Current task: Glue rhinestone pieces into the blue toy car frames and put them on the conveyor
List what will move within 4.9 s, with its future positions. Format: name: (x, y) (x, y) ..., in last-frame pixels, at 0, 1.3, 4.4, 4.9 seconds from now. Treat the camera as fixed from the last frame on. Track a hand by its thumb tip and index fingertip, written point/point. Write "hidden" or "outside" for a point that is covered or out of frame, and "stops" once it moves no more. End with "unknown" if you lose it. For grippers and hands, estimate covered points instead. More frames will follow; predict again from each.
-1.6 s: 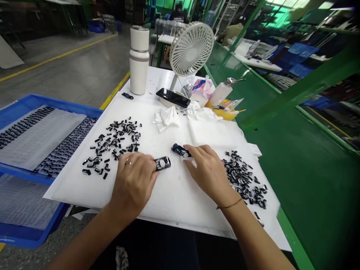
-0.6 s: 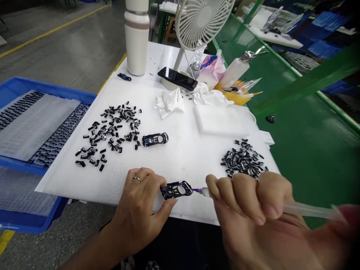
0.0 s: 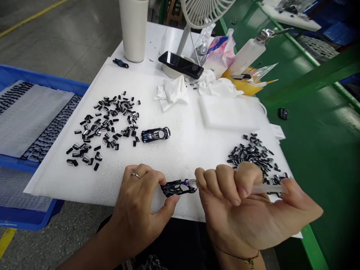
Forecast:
blue toy car frame: (179, 187) (176, 195) (154, 151) (154, 151)
blue toy car frame: hidden hidden (177, 218) (171, 197)
glue syringe with purple tip: (239, 187) hidden outside (313, 247)
left hand: (170, 189)/(166, 187) (166, 205)/(165, 218) (199, 245)/(198, 208) (161, 197)/(170, 184)

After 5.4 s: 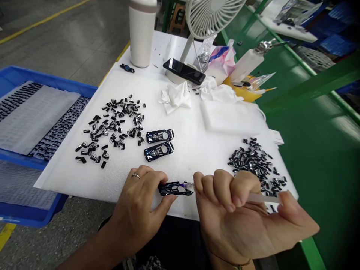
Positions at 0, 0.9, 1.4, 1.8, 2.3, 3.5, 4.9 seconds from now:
blue toy car frame: (175, 189) (176, 190) (175, 195) (175, 196) (176, 197) (174, 199) (173, 190)
glue syringe with purple tip: (236, 194) (241, 208) (240, 208) (239, 207) (234, 206) outside (291, 113)
left hand: (167, 188)/(168, 184) (168, 190)/(168, 185) (168, 197)/(166, 199) (163, 199)/(169, 209) (161, 201)/(169, 213) (162, 201)/(169, 212) (163, 194)/(169, 190)
right hand: (300, 189)/(242, 208) (304, 227)/(228, 227) unknown

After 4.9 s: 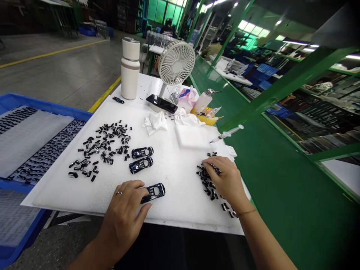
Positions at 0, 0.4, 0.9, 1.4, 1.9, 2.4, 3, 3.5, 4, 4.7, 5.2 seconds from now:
small black rhinestone piece: hidden (180, 200) (166, 208) (163, 211) (161, 212) (176, 194) (154, 184) (148, 185) stops
left hand: (144, 199)/(148, 193) (169, 202)/(174, 205) (162, 200)/(163, 211) (162, 208)/(161, 221) (157, 199)/(154, 215) (149, 200)/(145, 196) (144, 195)/(144, 189) (145, 193)/(145, 188) (144, 194)/(144, 190) stops
right hand: (205, 163)/(204, 164) (184, 197)/(180, 197) (170, 213)/(166, 207) (167, 210)/(163, 218) (163, 218)/(167, 217) (180, 195)/(181, 192) (157, 185)/(155, 186) (153, 186)/(147, 185) (153, 185)/(147, 186) (153, 184)/(147, 186) (153, 184)/(149, 189)

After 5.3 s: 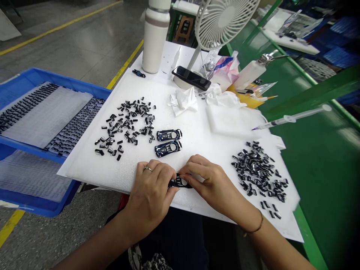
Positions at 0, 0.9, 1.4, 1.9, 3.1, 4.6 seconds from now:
small black rhinestone piece: hidden hidden hidden hidden (175, 203) (201, 207)
left hand: (173, 182)/(175, 180) (173, 182)/(174, 180) (173, 183)/(174, 180) (165, 189)/(167, 182) (172, 196)/(170, 193) (198, 203)/(192, 202)
right hand: (183, 172)/(181, 179) (182, 172)/(180, 178) (182, 172)/(182, 180) (191, 175)/(186, 168) (181, 203)/(176, 202) (214, 202)/(206, 207)

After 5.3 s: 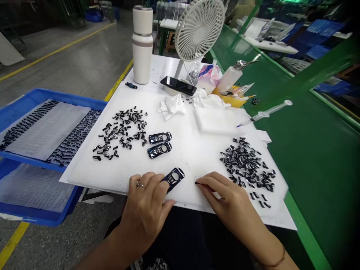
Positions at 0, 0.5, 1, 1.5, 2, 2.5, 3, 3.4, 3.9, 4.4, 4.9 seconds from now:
blue toy car frame: (172, 180) (170, 181) (165, 177) (166, 179) (176, 182) (185, 196) (197, 211) (206, 238) (197, 237) (200, 238) (203, 233)
small black rhinestone piece: (196, 183) (182, 179) (169, 173) hidden hidden hidden hidden hidden hidden hidden hidden
left hand: (170, 193)/(170, 187) (164, 183)/(169, 176) (168, 180)/(164, 174) (166, 182)/(164, 175) (168, 189)/(161, 172) (177, 201)/(184, 183) (181, 208)/(190, 192) (181, 228)/(194, 226) (183, 230)/(184, 239) (176, 219)/(184, 227) (185, 233)/(187, 234)
right hand: (201, 184)/(195, 184) (185, 180)/(183, 181) (175, 175)/(170, 174) (173, 172)/(172, 179) (183, 177)/(183, 178) (189, 198)/(188, 189) (198, 207)/(197, 200) (208, 228)/(223, 242) (202, 229)/(212, 266) (203, 227)/(199, 231) (200, 225)/(213, 223)

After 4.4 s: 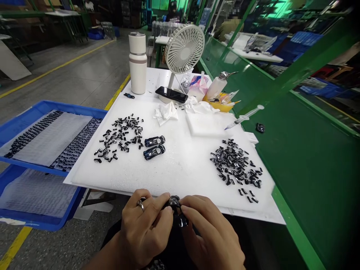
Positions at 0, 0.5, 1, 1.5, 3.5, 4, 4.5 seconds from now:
blue toy car frame: (154, 152) (154, 152) (154, 152) (154, 152) (154, 152) (156, 152) (165, 168)
blue toy car frame: (177, 211) (182, 210) (183, 214) (182, 222) outside outside hidden
left hand: (164, 206)/(171, 212) (171, 215)/(172, 216) (169, 219)/(173, 210) (167, 227)/(173, 214) (161, 175)/(165, 170) (154, 155)/(151, 150) (160, 172)/(163, 165)
right hand: (187, 212)/(181, 212) (188, 214)/(194, 207) (185, 215)/(193, 211) (187, 220)/(193, 220) unknown

